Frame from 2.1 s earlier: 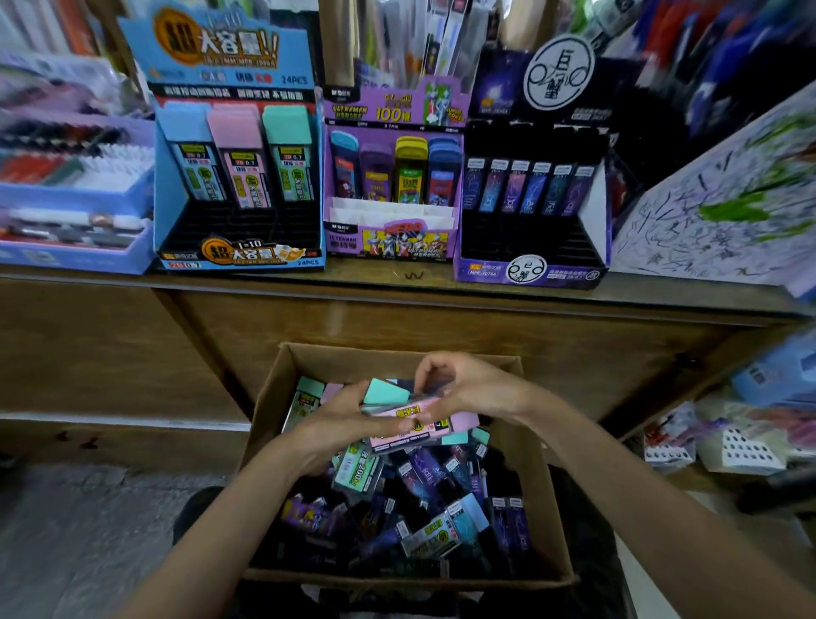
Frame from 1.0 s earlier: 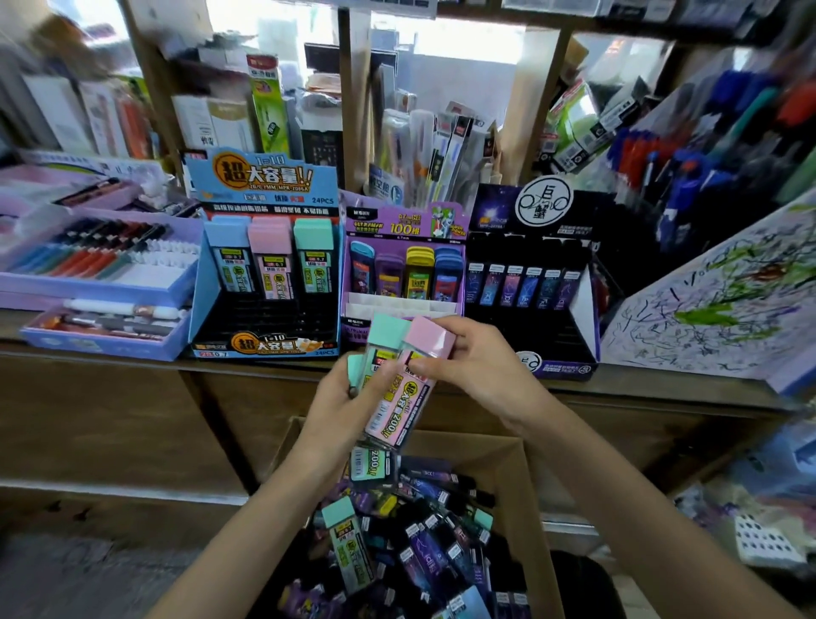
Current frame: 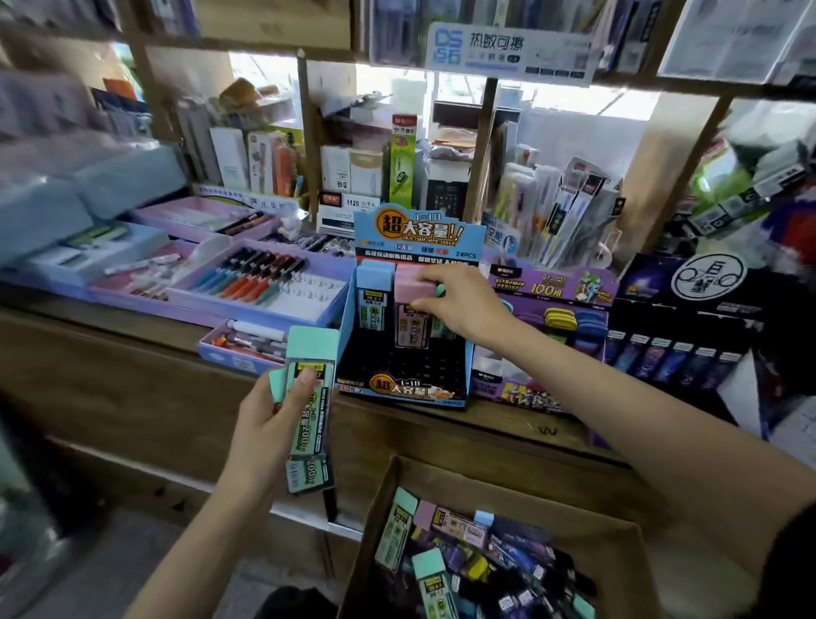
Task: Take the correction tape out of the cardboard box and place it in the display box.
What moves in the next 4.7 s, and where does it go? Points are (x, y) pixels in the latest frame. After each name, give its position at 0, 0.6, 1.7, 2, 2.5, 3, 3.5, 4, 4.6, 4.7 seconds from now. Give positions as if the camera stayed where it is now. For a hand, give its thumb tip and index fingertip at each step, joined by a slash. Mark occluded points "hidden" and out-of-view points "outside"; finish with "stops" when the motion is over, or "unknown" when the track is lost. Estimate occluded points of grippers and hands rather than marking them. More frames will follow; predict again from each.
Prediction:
green-capped refill case: (309, 389) (328, 384) (447, 306) (446, 310) (455, 322) hidden hidden hidden hidden hidden
green-capped refill case: (301, 453) (322, 453) (347, 416) (350, 415) (388, 390) (457, 313) (444, 320) stops
left hand: (310, 374)/(320, 375) (328, 367)/(338, 367) (349, 358)/(361, 360) (355, 358)/(365, 369) (396, 334)/(405, 337) (434, 366)/(410, 328) (417, 388)/(398, 354) (416, 388)/(398, 354) (419, 413)/(411, 383) (428, 458)/(426, 429)
right hand: (411, 301)/(411, 277) (414, 293)/(416, 280) (454, 282)/(452, 265) (454, 286)/(450, 272) (437, 294)/(429, 303) (483, 286)/(490, 275) (464, 299)/(464, 284) (457, 300)/(457, 285) (486, 348)/(475, 331) (503, 410)/(491, 395)

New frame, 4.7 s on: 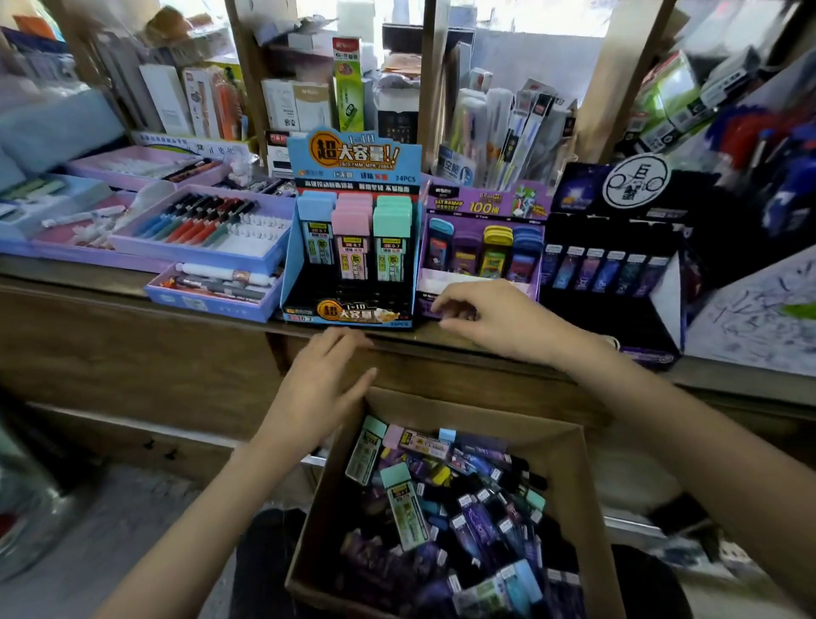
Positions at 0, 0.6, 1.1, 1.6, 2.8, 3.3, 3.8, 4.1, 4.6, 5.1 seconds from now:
dark red slim refill tube: hidden hidden hidden hidden hidden (501, 474) (512, 455) (489, 470) (498, 463) (524, 405)
teal slim refill tube: hidden hidden hidden hidden (479, 481) (480, 484) (486, 450) (464, 465) (465, 436) (470, 409)
dark blue slim refill tube: hidden hidden hidden hidden (469, 513) (457, 497) (453, 464) (453, 479) (453, 472) (455, 444)
light blue slim refill tube: hidden hidden hidden hidden (450, 508) (440, 489) (439, 466) (438, 459) (440, 427) (447, 397)
left hand: (372, 371)/(370, 346) (431, 540)/(427, 497) (443, 533)/(437, 529) (486, 525)/(471, 532) (473, 497)/(470, 488) (458, 476)/(460, 483) (462, 445)/(462, 453) (474, 448)/(473, 444) (473, 422)/(471, 417) (485, 400)/(477, 386)
right hand: (438, 321)/(430, 310) (514, 529)/(528, 511) (481, 525)/(493, 499) (476, 514)/(495, 523) (478, 491)/(477, 488) (489, 486)/(487, 482) (496, 461)/(493, 452) (476, 473)/(470, 465) (502, 466)/(479, 460) (547, 416)/(537, 402)

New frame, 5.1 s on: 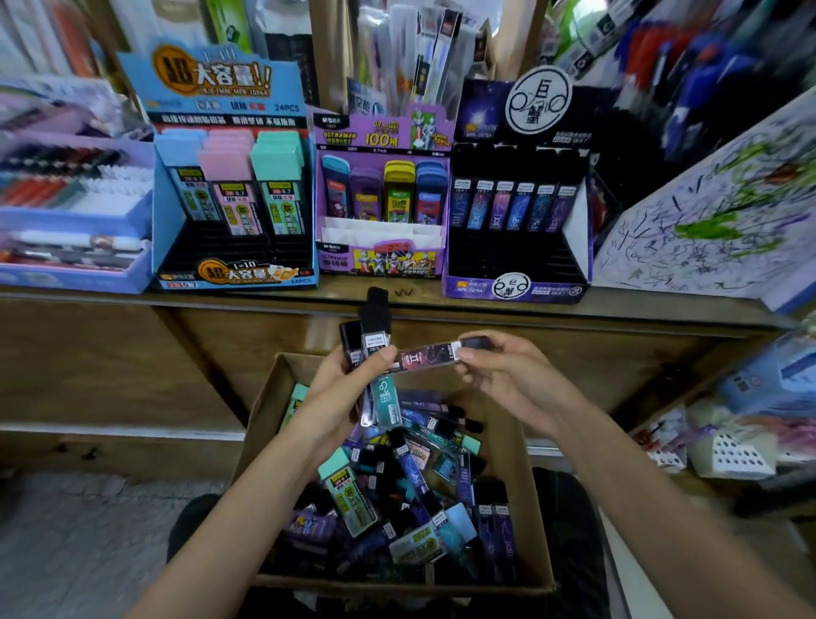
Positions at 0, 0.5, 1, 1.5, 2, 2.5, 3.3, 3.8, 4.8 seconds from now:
dark red slim refill tube: (436, 354) (500, 220) (464, 191) (466, 198) (461, 206) stops
teal slim refill tube: (380, 364) (402, 310) (382, 294) (371, 291) (384, 279) (405, 272) (483, 199) stops
dark blue slim refill tube: (366, 402) (381, 352) (365, 339) (355, 338) (370, 332) (384, 309) (356, 293) (373, 288) (465, 254)
purple slim refill tube: hidden hidden hidden hidden hidden hidden (350, 209) (367, 214) (395, 252)
light blue slim refill tube: (354, 355) (372, 303) (353, 288) (342, 285) (354, 278) (359, 268) (332, 269) (347, 269) (381, 310)
left hand: (392, 353)/(389, 340) (411, 305)/(406, 296) (392, 287)/(385, 269) (383, 286)/(376, 266) (393, 274)/(389, 262) (400, 259)/(400, 255) (364, 257)/(372, 258) (381, 256)/(385, 257) (398, 257)/(407, 257)
right hand: (458, 362)/(451, 348) (530, 193)/(541, 177) (467, 175)/(472, 152) (468, 185)/(471, 159) (468, 186)/(477, 206) (400, 300)/(402, 294) (482, 211)/(482, 204) (490, 213)/(494, 225) (480, 230)/(479, 227)

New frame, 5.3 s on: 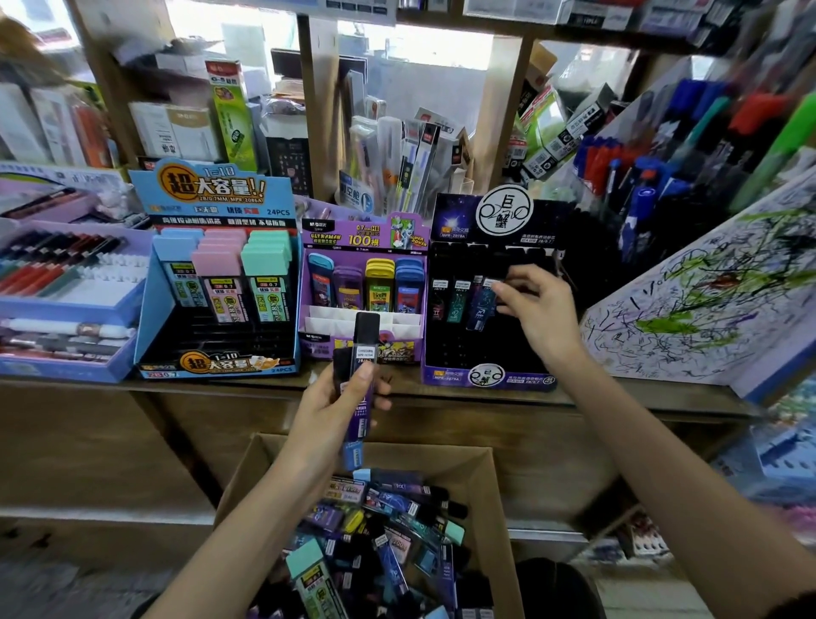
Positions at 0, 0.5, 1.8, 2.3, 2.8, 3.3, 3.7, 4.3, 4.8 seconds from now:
purple slim refill tube: (362, 376) (363, 380) (508, 288) (497, 303) stops
light blue slim refill tube: (349, 411) (350, 416) (390, 428) (387, 424) (429, 385) (469, 352) (534, 296) (519, 303) (515, 307)
left hand: (368, 369)/(380, 367) (369, 371)/(380, 372) (400, 369)/(423, 390) (397, 369)/(407, 388) (428, 333)/(443, 338) (479, 303)/(488, 300) (438, 338)/(404, 305) (436, 343)/(407, 325) (420, 358)/(416, 332)
right hand: (493, 284)/(496, 275) (482, 288)/(484, 281) (523, 266)/(527, 263) (503, 284)/(502, 278) (492, 291)/(492, 309) (472, 324)/(471, 313) (545, 268)/(549, 256) (526, 284)/(525, 273) (515, 296)/(530, 270)

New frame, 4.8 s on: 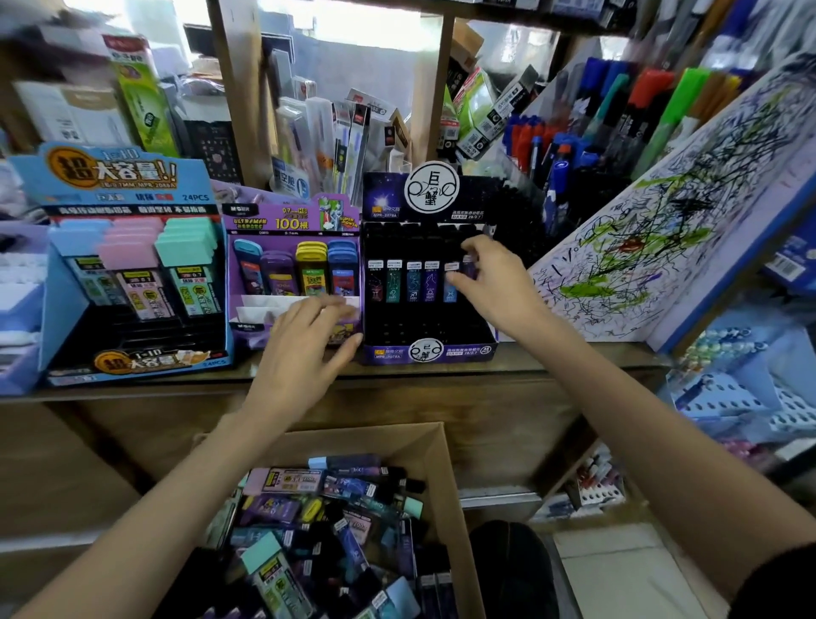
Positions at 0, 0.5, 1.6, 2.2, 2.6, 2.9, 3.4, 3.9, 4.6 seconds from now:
purple slim refill tube: hidden hidden (402, 575) (393, 588) (405, 581) (395, 569) (372, 507) (366, 481) (445, 329)
dark blue slim refill tube: hidden hidden hidden hidden (394, 610) (384, 590) (366, 555) (350, 492) (368, 407)
blue-capped refill case: hidden outside (362, 618) (315, 555) (314, 546) (316, 556) (330, 520) (307, 491) (317, 385)
blue-capped refill case: hidden hidden hidden hidden hidden (384, 593) (350, 526) (330, 503) (340, 399)
left hand: (358, 338)/(353, 313) (319, 578)/(320, 540) outside/(330, 603) (312, 583)/(292, 564) (308, 571)/(306, 548) (309, 577)/(296, 553) (339, 545)/(331, 518) (360, 501)/(363, 476) (377, 404)/(372, 381)
right hand: (448, 271)/(462, 245) (405, 560)/(396, 530) (403, 601)/(400, 548) (382, 603)/(407, 551) (388, 582)/(396, 562) (378, 568)/(383, 554) (358, 502)/(353, 493) (357, 482)/(342, 464) (449, 327)/(447, 315)

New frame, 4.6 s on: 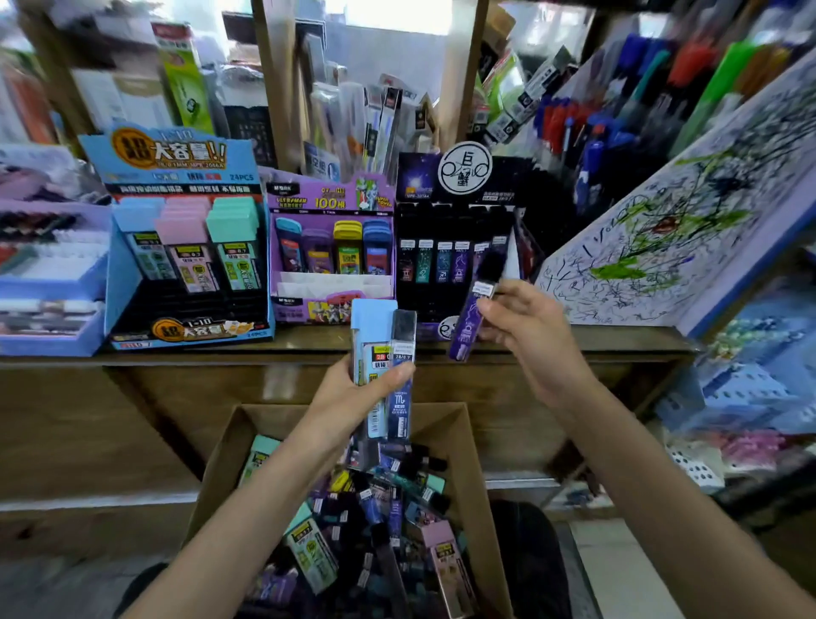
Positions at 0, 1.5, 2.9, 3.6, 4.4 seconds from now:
purple slim refill tube: (476, 306) (500, 254) (496, 262) stops
dark blue slim refill tube: (402, 376) (392, 323) (385, 322) (413, 250) hidden
blue-capped refill case: (358, 351) (350, 299) (333, 301) (284, 304) (297, 305)
blue-capped refill case: (376, 368) (368, 315) (356, 316) (314, 324) (324, 334)
left hand: (412, 372)/(404, 354) (400, 317)/(394, 300) (375, 301)/(378, 293) (323, 306)/(329, 300) (339, 313)/(340, 304)
right hand: (479, 304)/(477, 293) (508, 224)/(504, 204) (381, 276)/(374, 275) (413, 231)/(409, 217) (363, 242)/(362, 254)

